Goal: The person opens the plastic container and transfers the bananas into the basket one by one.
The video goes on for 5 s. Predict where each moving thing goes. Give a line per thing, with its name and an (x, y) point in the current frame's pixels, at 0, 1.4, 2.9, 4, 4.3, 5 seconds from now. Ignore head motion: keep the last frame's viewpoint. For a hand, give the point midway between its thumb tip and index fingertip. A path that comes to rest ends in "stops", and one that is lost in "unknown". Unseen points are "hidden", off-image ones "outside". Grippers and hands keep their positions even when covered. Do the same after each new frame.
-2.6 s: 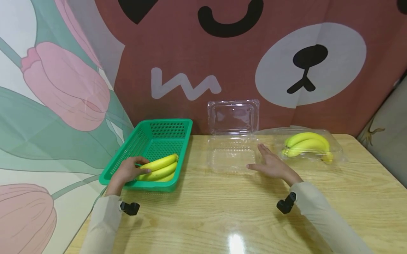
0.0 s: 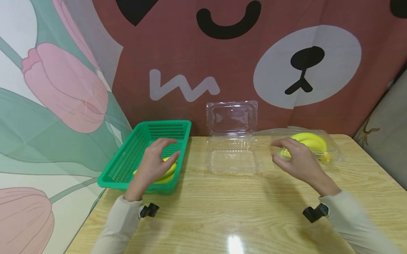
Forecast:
left hand: (180, 148) (215, 146) (256, 146) (269, 148) (273, 152) (279, 158)
right hand: (274, 151) (303, 149) (331, 151) (339, 155) stops

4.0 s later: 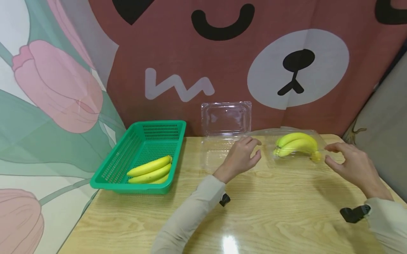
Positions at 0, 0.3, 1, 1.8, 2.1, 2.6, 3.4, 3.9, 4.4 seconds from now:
left hand: (262, 148) (266, 151) (272, 158) (276, 160) stops
right hand: (329, 154) (328, 155) (328, 157) (328, 160) stops

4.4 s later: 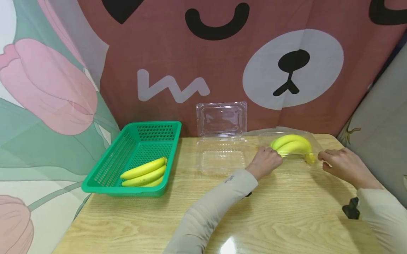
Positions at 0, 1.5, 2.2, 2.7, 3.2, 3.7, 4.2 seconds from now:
left hand: (274, 162) (269, 158) (269, 157) (267, 157) (265, 157) (266, 160) (267, 161)

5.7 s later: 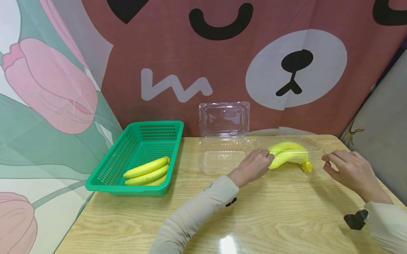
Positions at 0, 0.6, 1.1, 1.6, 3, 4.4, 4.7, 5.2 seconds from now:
left hand: (270, 161) (270, 158) (271, 155) (271, 147) (264, 130) (259, 136) stops
right hand: (328, 162) (329, 157) (325, 153) (330, 145) (325, 132) (315, 131) (313, 133) (311, 138)

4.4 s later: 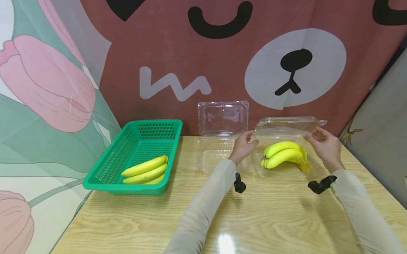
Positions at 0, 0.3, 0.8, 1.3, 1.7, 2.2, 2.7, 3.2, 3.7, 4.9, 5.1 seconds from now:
right hand: (314, 130) (312, 133) (309, 138) (309, 136) (308, 135) (310, 138) (311, 139) (309, 137) (307, 137) (312, 129) (312, 128)

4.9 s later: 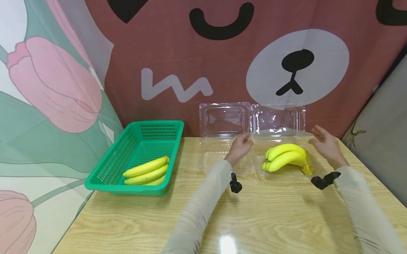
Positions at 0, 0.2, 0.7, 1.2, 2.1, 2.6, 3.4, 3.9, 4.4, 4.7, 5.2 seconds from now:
left hand: (253, 137) (253, 137) (256, 137) (261, 145) (275, 160) (278, 164) (280, 166) (278, 162) (279, 157) (278, 157) (275, 154)
right hand: (315, 130) (315, 129) (315, 132) (316, 142) (313, 160) (313, 164) stops

